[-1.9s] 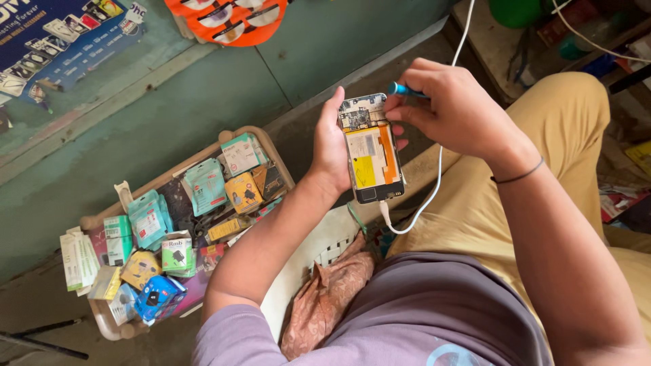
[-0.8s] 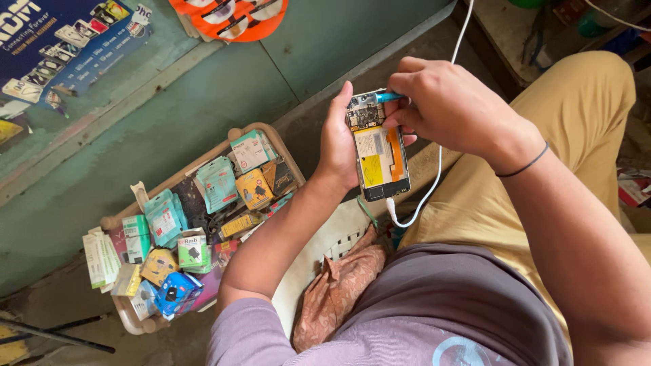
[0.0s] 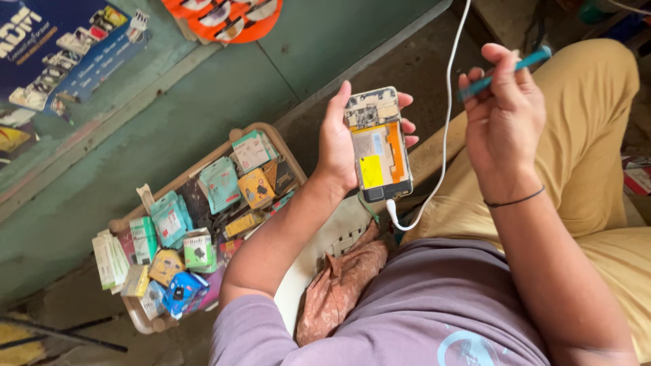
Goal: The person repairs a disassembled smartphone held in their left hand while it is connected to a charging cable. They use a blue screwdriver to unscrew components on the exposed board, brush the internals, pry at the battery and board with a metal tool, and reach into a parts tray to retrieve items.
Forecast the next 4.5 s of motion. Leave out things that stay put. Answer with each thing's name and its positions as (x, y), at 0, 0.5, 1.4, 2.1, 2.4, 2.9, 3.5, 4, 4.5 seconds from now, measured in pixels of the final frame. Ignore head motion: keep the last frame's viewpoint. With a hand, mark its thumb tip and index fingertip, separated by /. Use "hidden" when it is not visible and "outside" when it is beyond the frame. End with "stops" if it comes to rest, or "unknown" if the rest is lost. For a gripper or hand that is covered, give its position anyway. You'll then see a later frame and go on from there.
opened smartphone: (378, 145) (377, 145) (378, 148) (376, 148) (376, 149) (375, 149) (373, 143) (364, 140) (361, 138)
blue screwdriver: (500, 75) (468, 102) (470, 127) (471, 121) (474, 120) (466, 98) (426, 106) (392, 113) (385, 95)
white toothbrush: hidden (385, 88) (387, 90) (386, 90) (385, 90) (384, 90) (377, 86) (364, 84) (357, 82)
white charging cable: (449, 114) (440, 128) (433, 139) (427, 139) (427, 140) (425, 143) (423, 146) (413, 154) (415, 148)
left hand: (344, 85)/(403, 98) (341, 84)/(402, 95) (341, 89)/(400, 104) (337, 91)/(396, 104) (336, 93)/(394, 105) (336, 94)/(394, 108) (332, 89)/(387, 100) (324, 87)/(377, 96) (320, 89)/(372, 96)
right hand: (516, 57)/(495, 53) (456, 103)/(461, 94) (450, 123)/(465, 112) (453, 118)/(466, 111) (456, 117)/(468, 110) (467, 98)/(461, 101) (418, 108)/(413, 101) (397, 118)/(391, 104) (382, 108)/(389, 92)

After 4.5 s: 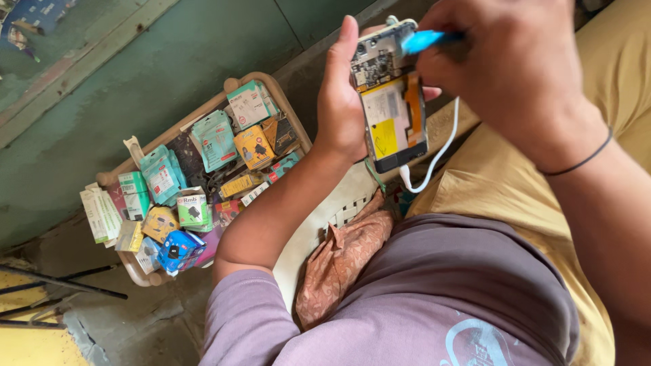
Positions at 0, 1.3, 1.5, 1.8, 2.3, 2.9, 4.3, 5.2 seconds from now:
blue screwdriver: (429, 40) (498, 68) (502, 69) (499, 70) (450, 98) (431, 109) (444, 95) (513, 74)
white toothbrush: (392, 20) hidden hidden hidden hidden hidden hidden (408, 26)
white charging cable: (456, 114) (472, 154) (474, 155) (472, 156) (499, 39) (501, 59) (500, 45) (470, 117)
left hand: (341, 27)/(408, 41) (343, 15)/(428, 39) (345, 19)/(427, 37) (343, 18)/(424, 37) (341, 20)/(418, 37) (340, 18)/(416, 34) (342, 21)/(420, 38) (347, 21)/(437, 49)
right hand: (423, 58)/(437, 36) (469, 36)/(482, 42) (471, 36)/(486, 45) (467, 36)/(478, 48) (423, 71)/(437, 67) (411, 82)/(421, 69) (406, 80)/(418, 69) (508, 56)/(496, 59)

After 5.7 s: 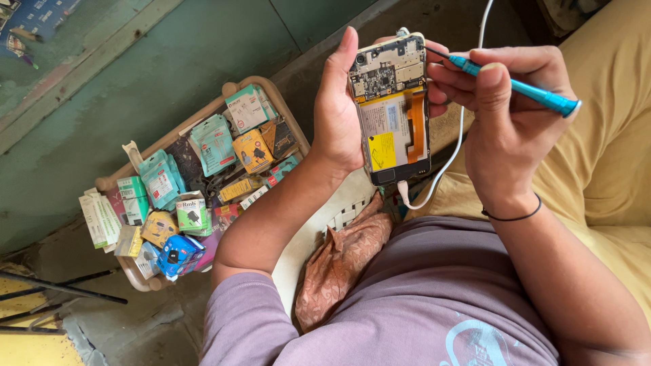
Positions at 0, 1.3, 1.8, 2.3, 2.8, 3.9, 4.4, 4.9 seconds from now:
blue screwdriver: (505, 81) (495, 96) (509, 59) (509, 46) (457, 115) (435, 127) (459, 94) (469, 91)
white toothbrush: (403, 32) (402, 32) (399, 32) (397, 32) (394, 34) stops
white charging cable: (462, 120) (460, 121) (462, 114) (458, 143) (476, 60) (472, 62) (481, 44) (450, 150)
right hand: (491, 68)/(488, 64) (482, 76)/(483, 67) (489, 48)/(486, 52) (543, 24)/(501, 29) (424, 99)/(445, 89) (410, 95)/(415, 88) (420, 79)/(429, 68) (440, 74)/(455, 71)

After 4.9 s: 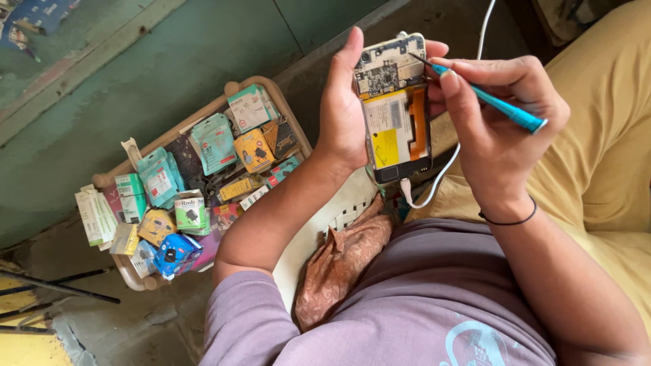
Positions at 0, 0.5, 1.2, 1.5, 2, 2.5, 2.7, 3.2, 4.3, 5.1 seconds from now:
opened smartphone: (394, 109) (394, 111) (390, 110) (393, 111) (393, 111) (396, 112) (406, 115) (453, 93) (463, 85) (456, 87)
blue screwdriver: (478, 93) (467, 99) (481, 78) (484, 72) (440, 121) (454, 109) (484, 94) (562, 58) (501, 70) (496, 62)
white toothbrush: (402, 35) (403, 37) (397, 35) (401, 36) (405, 38) hidden hidden hidden (481, 25) (476, 30)
white charging cable: (457, 150) (481, 58) (460, 126) (465, 132) (484, 46) (474, 117) (489, 88) outside outside outside
left hand: (349, 32)/(434, 57) (351, 33)/(433, 56) (350, 32)/(430, 58) (351, 36)/(433, 54) (354, 31)/(432, 56) (356, 32)/(435, 58) (369, 32)/(445, 54) (419, 5)/(493, 23) (434, 13)/(498, 45) (424, 18)/(482, 45)
right hand: (451, 75)/(465, 72) (437, 80)/(451, 74) (445, 71)/(453, 62) (442, 62)/(459, 55) (427, 92)/(432, 86) (434, 88)/(443, 83) (452, 81)/(470, 75) (522, 41)/(548, 23) (471, 62)/(500, 44) (469, 53)/(497, 36)

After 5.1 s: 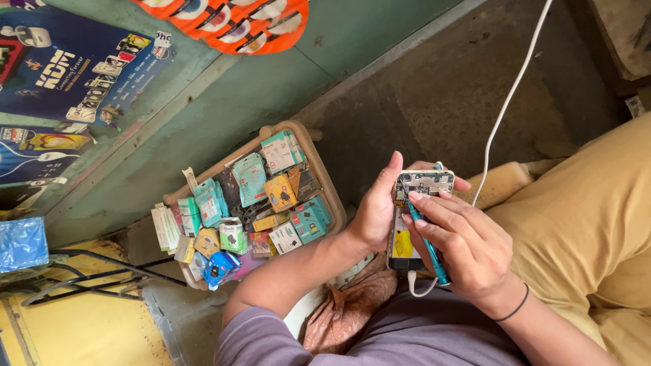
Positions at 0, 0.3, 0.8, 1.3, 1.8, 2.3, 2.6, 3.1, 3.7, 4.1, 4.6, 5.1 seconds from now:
blue screwdriver: (425, 237) (432, 235) (457, 227) (469, 215) (467, 212) (493, 200) (465, 218) (423, 255) (461, 226) (468, 241) (525, 168) (519, 176)
white toothbrush: (439, 167) (439, 165) (441, 169) (443, 171) (441, 170) (440, 170) (440, 169) (439, 168) (441, 172) (441, 172) (444, 174) (482, 178)
white charging cable: (488, 144) (487, 143) (487, 147) (485, 148) (486, 149) (491, 149) (488, 150) (488, 150) (488, 153) (487, 152) (488, 149) (501, 151)
right hand: (409, 217)/(424, 218) (414, 219)/(436, 218) (425, 215)/(444, 207) (440, 204)/(453, 199) (440, 200)/(450, 198) (461, 195)/(469, 180) (435, 211)/(442, 196) (419, 223)/(409, 206) (421, 211)/(420, 200) (443, 217)/(447, 205) (503, 175)/(490, 166) (478, 186)/(471, 177)

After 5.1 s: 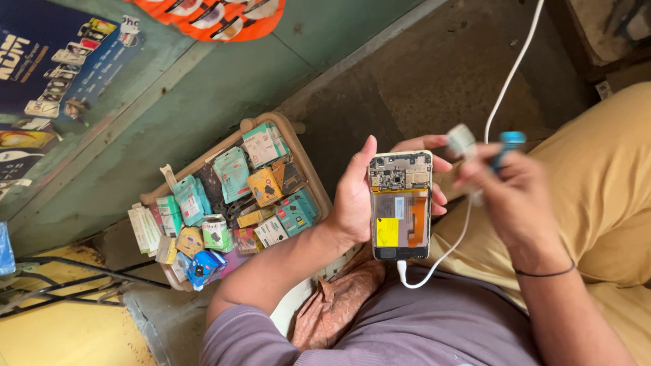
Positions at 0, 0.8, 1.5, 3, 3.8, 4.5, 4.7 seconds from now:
opened smartphone: (401, 205) (406, 220) (405, 220) (400, 233) (540, 329) outside outside
blue screwdriver: (503, 155) (443, 183) (438, 181) (441, 210) outside hidden hidden
white toothbrush: (468, 158) (433, 143) (430, 139) (435, 161) outside hidden hidden
white charging cable: (487, 127) (458, 208) (459, 206) (450, 221) (624, 141) outside outside
left hand: (368, 133)/(441, 161) (386, 146)/(438, 180) (392, 144)/(448, 177) (386, 154)/(442, 195) (567, 185)/outside outside outside
right hand: (464, 167)/(457, 158) (435, 160)/(416, 144) (440, 169)/(411, 143) (445, 191)/(413, 170) outside unknown

